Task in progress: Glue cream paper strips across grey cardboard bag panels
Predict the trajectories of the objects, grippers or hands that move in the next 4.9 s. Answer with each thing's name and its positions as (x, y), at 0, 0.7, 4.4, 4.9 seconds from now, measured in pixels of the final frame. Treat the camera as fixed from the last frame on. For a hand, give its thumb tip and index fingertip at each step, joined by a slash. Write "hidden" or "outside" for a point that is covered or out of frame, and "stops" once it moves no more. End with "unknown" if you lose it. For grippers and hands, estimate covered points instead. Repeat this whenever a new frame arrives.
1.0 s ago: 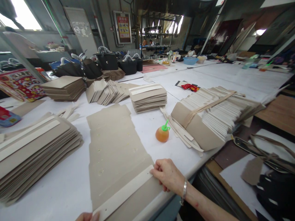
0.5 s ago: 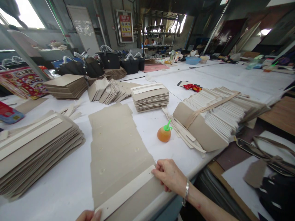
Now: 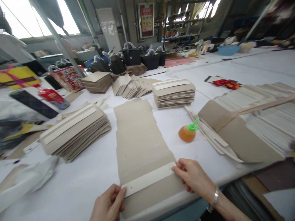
right hand: (173, 167)/(179, 174) (171, 167)/(179, 176) (168, 154)/(174, 158) (168, 154)/(173, 158)

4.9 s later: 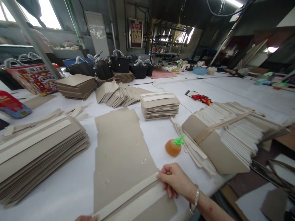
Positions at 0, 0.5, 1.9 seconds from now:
narrow cream paper strip: (128, 196) (131, 190) (129, 191)

